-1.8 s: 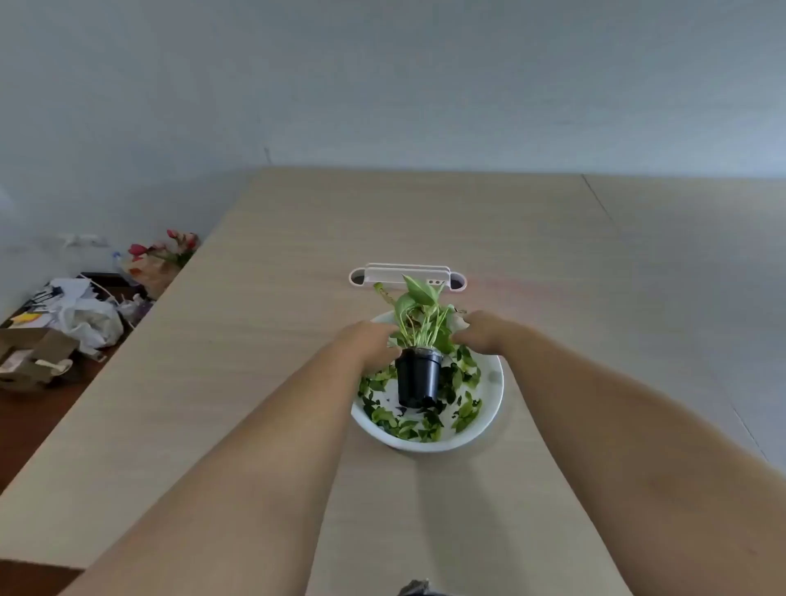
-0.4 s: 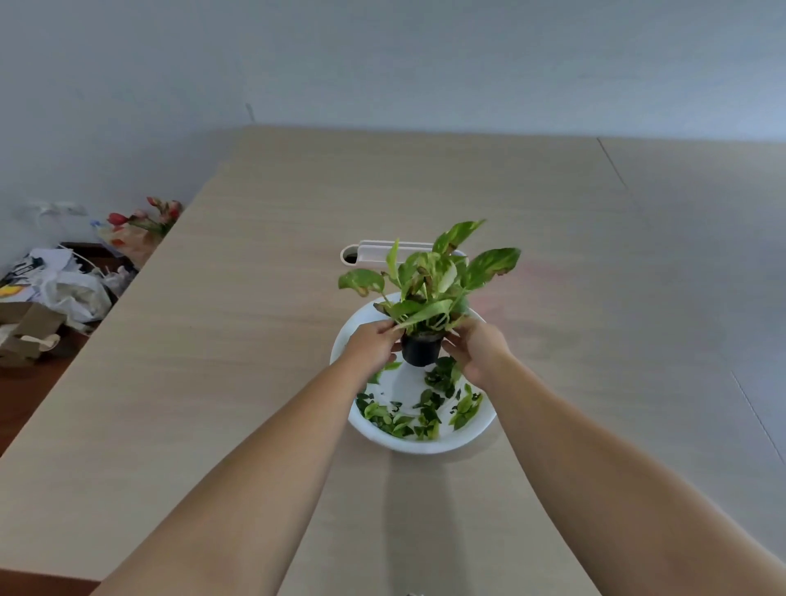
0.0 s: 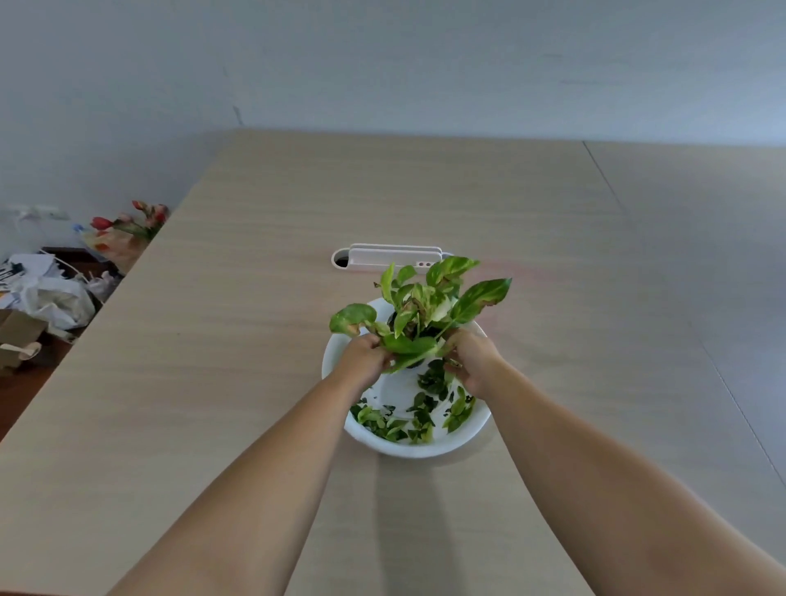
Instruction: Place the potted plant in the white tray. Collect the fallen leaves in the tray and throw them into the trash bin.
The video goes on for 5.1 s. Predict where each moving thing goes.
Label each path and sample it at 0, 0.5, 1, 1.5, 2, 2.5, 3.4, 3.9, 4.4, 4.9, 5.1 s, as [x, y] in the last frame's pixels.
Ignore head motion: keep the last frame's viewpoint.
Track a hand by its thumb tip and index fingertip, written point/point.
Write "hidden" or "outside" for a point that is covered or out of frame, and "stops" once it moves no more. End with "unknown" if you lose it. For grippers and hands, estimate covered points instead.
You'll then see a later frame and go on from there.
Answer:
bunch of fallen leaves: [382, 423] [382, 423] [382, 423] [382, 423] [392, 420] [388, 413] [445, 432] outside outside outside outside
bunch of fallen leaves: [422, 418] [422, 418] [422, 418] [422, 418] [417, 415] [412, 414] [505, 434] outside outside outside outside
left hand: [399, 352]/[401, 351] [391, 356]/[395, 365] [375, 391]/[388, 364] [377, 393]/[380, 371] [399, 434]/[393, 390] [381, 404]/[384, 399] [458, 430]/[455, 424] outside outside outside outside
right hand: [446, 352]/[435, 340] [445, 362]/[431, 344] [434, 392]/[422, 370] [434, 412]/[420, 397] [408, 436]/[411, 395] [419, 409]/[408, 410] [500, 428]/[501, 423] outside outside outside outside

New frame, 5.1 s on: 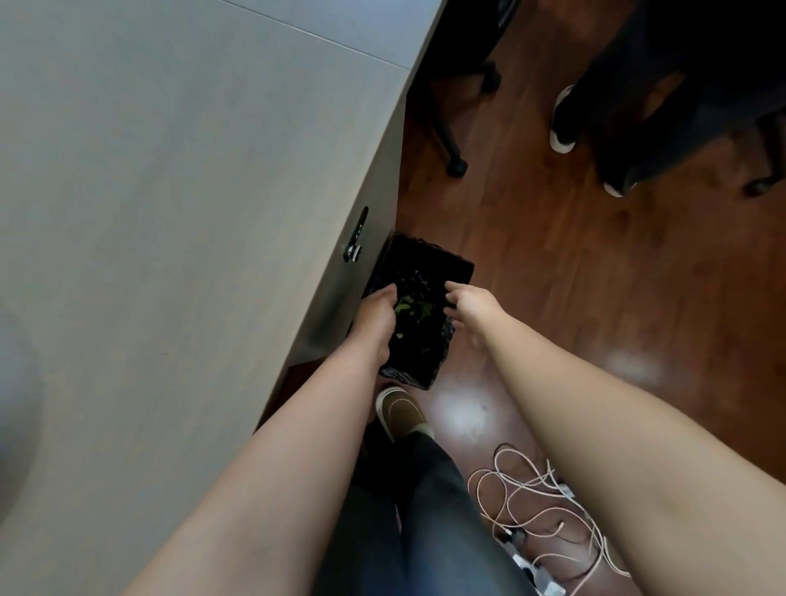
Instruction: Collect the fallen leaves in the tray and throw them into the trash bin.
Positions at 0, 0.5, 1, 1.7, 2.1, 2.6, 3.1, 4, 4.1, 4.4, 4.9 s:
bunch of fallen leaves: hidden outside outside outside outside outside outside outside [18, 412] [282, 349] [415, 303]
bunch of fallen leaves: hidden outside outside outside outside outside outside [86, 361] [167, 337] [347, 312] [439, 293]
left hand: [394, 292]/[395, 286] [334, 290]/[350, 267] outside outside outside outside outside outside [69, 369]/[30, 376] [297, 322]/[278, 322] [411, 288]/[404, 286]
right hand: [451, 303]/[445, 290] [408, 255]/[385, 238] [70, 356]/[14, 382] outside outside outside outside [30, 369]/[7, 360] [127, 341]/[108, 331] [328, 312]/[328, 300] [441, 283]/[433, 277]

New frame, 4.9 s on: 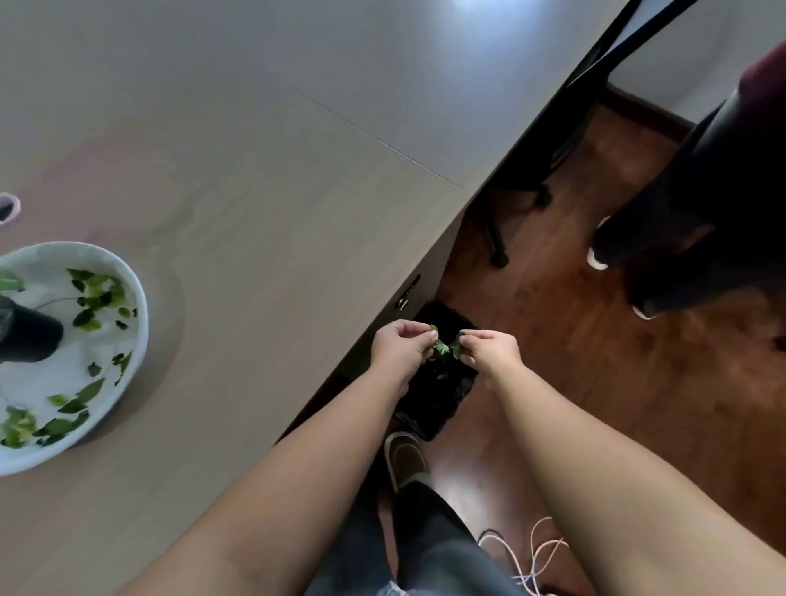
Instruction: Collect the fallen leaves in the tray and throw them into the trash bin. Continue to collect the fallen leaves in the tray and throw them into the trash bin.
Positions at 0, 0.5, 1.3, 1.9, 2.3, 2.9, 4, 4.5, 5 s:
bunch of fallen leaves: [25, 428] [25, 428] [25, 428] [25, 428] [25, 428] [27, 427] [35, 429] [31, 432] [41, 429]
bunch of fallen leaves: [86, 393] [86, 393] hidden hidden hidden hidden hidden [100, 392] [108, 392]
left hand: [437, 337]/[432, 334] [422, 331]/[422, 326] [134, 376]/[129, 366] [50, 421]/[19, 397] [33, 430]/[34, 402] [31, 428]/[30, 413] [39, 424]/[29, 404] [35, 423]/[27, 401] [52, 410]/[70, 392]
right hand: [460, 342]/[455, 336] [486, 327]/[467, 333] [170, 336]/[156, 335] [97, 381]/[74, 367] [83, 385]/[58, 374] [88, 385]/[67, 399] [93, 383]/[61, 384] [96, 367]/[92, 378] [118, 371]/[100, 387]

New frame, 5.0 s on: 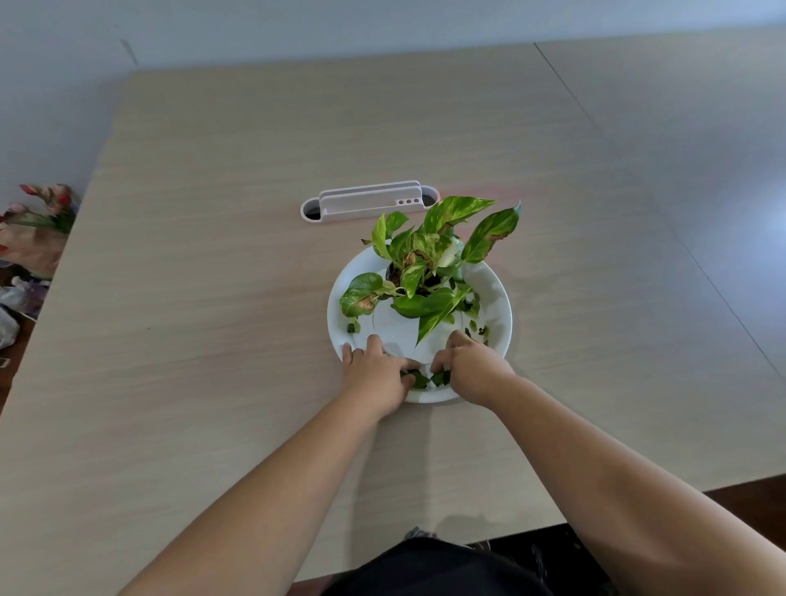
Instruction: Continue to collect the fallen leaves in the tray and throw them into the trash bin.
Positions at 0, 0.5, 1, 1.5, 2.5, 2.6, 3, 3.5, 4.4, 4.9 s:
bunch of fallen leaves: [415, 380] [416, 381] [415, 379] [399, 374] hidden hidden hidden [478, 393] [740, 578] [698, 571]
bunch of fallen leaves: [441, 377] [449, 373] [448, 372] [446, 372] [452, 370] [453, 369] [459, 365] [536, 386] outside [698, 584]
left hand: [415, 367]/[421, 358] [422, 377]/[391, 350] [426, 377]/[382, 341] [404, 367]/[382, 348] [367, 376]/[377, 369] [364, 373]/[375, 367] [363, 364]/[376, 368] [481, 400]/[479, 387] [743, 587]/[744, 574] [711, 557]/[710, 548]
right hand: [460, 370]/[432, 366] [461, 350]/[459, 335] [468, 362]/[441, 346] [458, 358]/[446, 353] [463, 376]/[454, 370] [472, 374]/[462, 374] [466, 373]/[461, 379] [534, 381]/[544, 379] outside [726, 583]/[728, 571]

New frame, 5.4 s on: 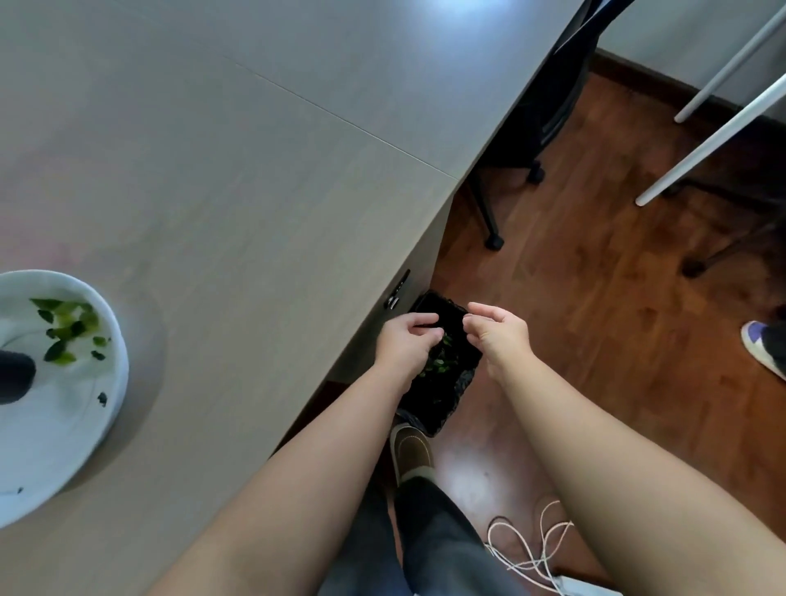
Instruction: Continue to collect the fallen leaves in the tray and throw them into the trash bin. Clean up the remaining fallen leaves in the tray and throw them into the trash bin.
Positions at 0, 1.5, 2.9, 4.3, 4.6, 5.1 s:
round white tray: [49, 391] [21, 403] stops
bunch of fallen leaves: [66, 334] [66, 334] [94, 435] [78, 461] [81, 451] [103, 441]
bunch of fallen leaves: [70, 315] [70, 315] [111, 402] [104, 440] [105, 425] [86, 442]
left hand: [443, 332]/[441, 317] outside [53, 462]/[71, 455] [23, 477]/[13, 472] [71, 448]/[22, 466] [68, 473]/[75, 450]
right hand: [466, 325]/[467, 309] [104, 397]/[96, 385] [109, 384]/[102, 386] [77, 436]/[111, 405] [100, 438]/[103, 408] [103, 427]/[77, 449]

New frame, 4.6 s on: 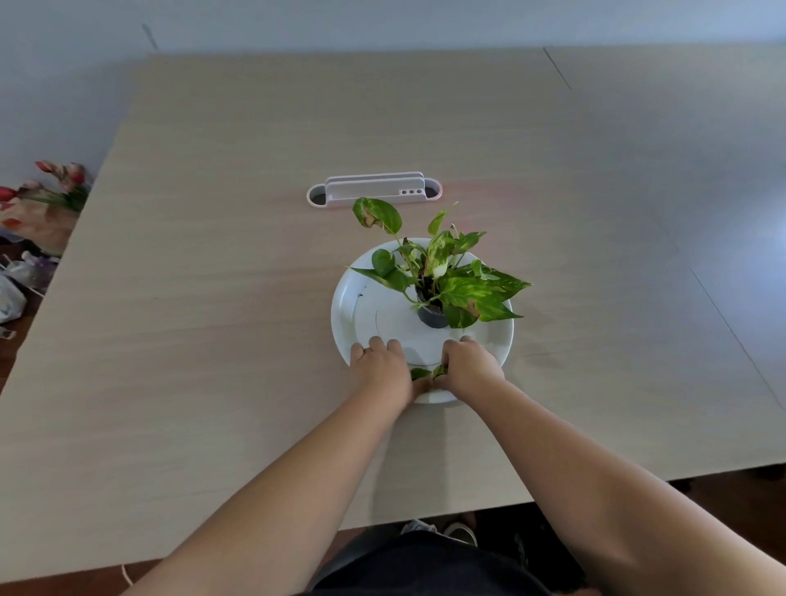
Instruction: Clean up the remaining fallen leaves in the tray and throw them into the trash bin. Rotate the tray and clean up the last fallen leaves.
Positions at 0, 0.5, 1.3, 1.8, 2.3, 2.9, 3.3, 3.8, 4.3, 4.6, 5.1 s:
bunch of fallen leaves: [419, 374] [426, 377] [424, 378] [399, 340] [669, 500] [695, 551] hidden hidden hidden hidden hidden
bunch of fallen leaves: [438, 371] [439, 377] [461, 362] [534, 382] [680, 500] [712, 563] hidden hidden hidden hidden hidden
left hand: [435, 374]/[389, 351] [405, 379]/[410, 366] [421, 380]/[425, 375] [408, 344]/[405, 341] [671, 519]/[672, 513] [705, 539]/[691, 556] [705, 529]/[713, 536] [561, 421]/[566, 415] [415, 380]/[401, 390] [412, 380]/[394, 378] [354, 325]/[362, 335]
right hand: [437, 378]/[447, 361] [449, 376]/[446, 381] [466, 363]/[461, 364] [525, 379]/[536, 375] [667, 502]/[684, 503] [716, 555]/[706, 543] [730, 548]/[709, 542] [636, 410]/[621, 397] [507, 364]/[481, 359] [502, 364]/[478, 366] [498, 375]/[476, 376]

